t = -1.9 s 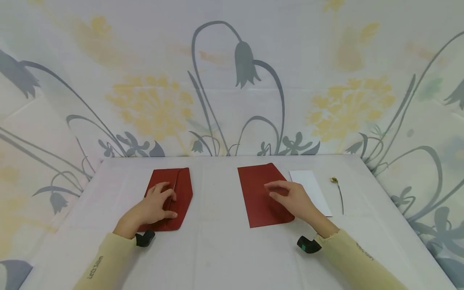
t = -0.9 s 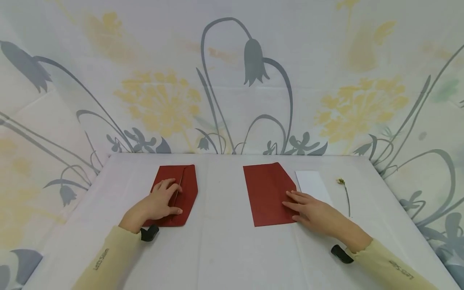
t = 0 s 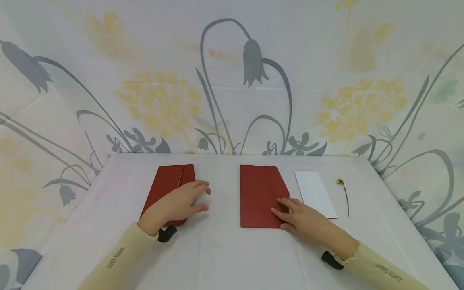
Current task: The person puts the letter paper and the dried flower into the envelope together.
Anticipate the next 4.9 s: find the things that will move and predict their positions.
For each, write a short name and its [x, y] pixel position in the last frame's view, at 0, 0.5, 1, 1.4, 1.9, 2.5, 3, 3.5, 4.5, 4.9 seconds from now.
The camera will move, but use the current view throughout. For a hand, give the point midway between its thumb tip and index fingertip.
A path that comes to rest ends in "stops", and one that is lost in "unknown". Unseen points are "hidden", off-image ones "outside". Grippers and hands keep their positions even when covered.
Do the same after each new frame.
left hand: [211, 201] [251, 202] [266, 197] [269, 201] [270, 204] [270, 208] stops
right hand: [279, 218] [277, 218] [278, 218] [279, 218] [279, 219] [280, 219] [280, 217] [281, 217] [300, 200] [324, 189]

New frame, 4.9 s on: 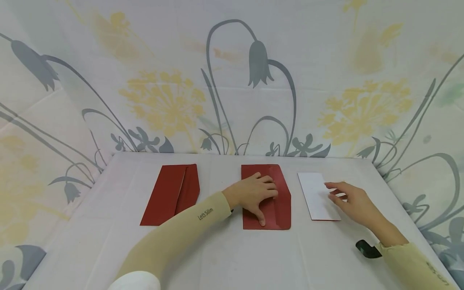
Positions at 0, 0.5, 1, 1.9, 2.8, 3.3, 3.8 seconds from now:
folded white letter paper: [318, 196] [318, 196] [318, 196] [320, 194] [321, 189] [311, 189] [297, 195]
right hand: [328, 191] [332, 191] [328, 194] [329, 193] [332, 184] [320, 186] [309, 191]

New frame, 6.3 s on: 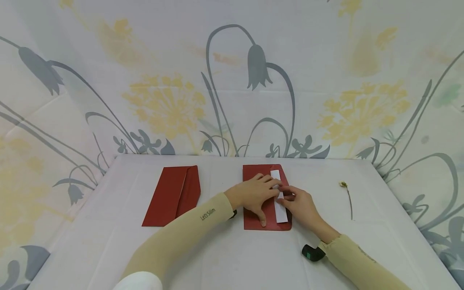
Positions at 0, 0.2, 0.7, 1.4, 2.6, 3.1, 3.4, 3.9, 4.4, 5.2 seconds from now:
right hand: [281, 193] [279, 193] [279, 193] [285, 194] [278, 196] [280, 198] [280, 200] [280, 200] [295, 198] [349, 187]

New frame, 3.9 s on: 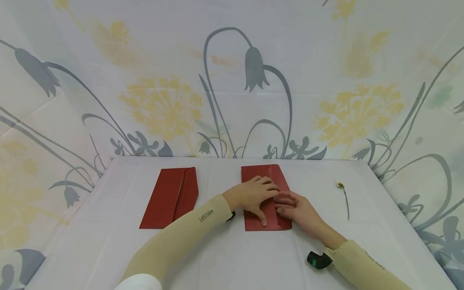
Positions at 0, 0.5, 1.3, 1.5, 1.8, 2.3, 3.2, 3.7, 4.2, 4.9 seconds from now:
dried flower with stem: [347, 198] [347, 198] [347, 198] [347, 198] [347, 198] [347, 198] [342, 197] [342, 196] [335, 196] [325, 197]
right hand: [278, 201] [292, 199] [346, 188] [350, 192] [346, 194] [346, 195] [344, 195] [343, 196] [333, 196] [322, 196]

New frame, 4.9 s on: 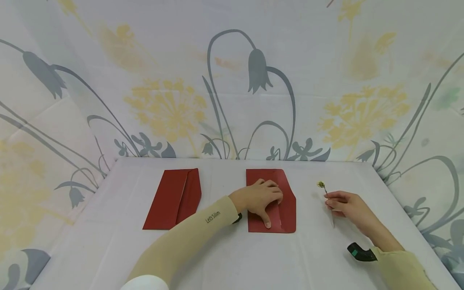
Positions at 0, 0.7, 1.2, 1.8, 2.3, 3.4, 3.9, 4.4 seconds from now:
dried flower with stem: [328, 199] [311, 196] [297, 193] [285, 192] [286, 190] [280, 197] [279, 199] [279, 201]
right hand: [326, 198] [309, 193] [295, 190] [286, 188] [287, 186] [282, 191] stops

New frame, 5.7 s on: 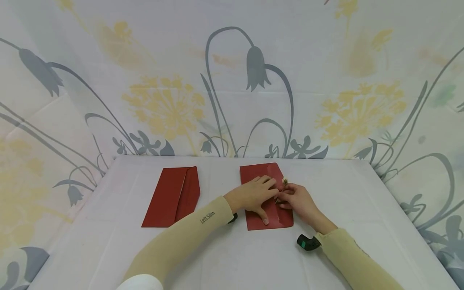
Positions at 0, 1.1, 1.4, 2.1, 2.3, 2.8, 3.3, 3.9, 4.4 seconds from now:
dried flower with stem: [280, 193] [278, 183] [277, 183] hidden hidden hidden hidden hidden hidden
right hand: [280, 191] [281, 183] [280, 182] [277, 184] [277, 185] [276, 184] [274, 184] [279, 188] [288, 193]

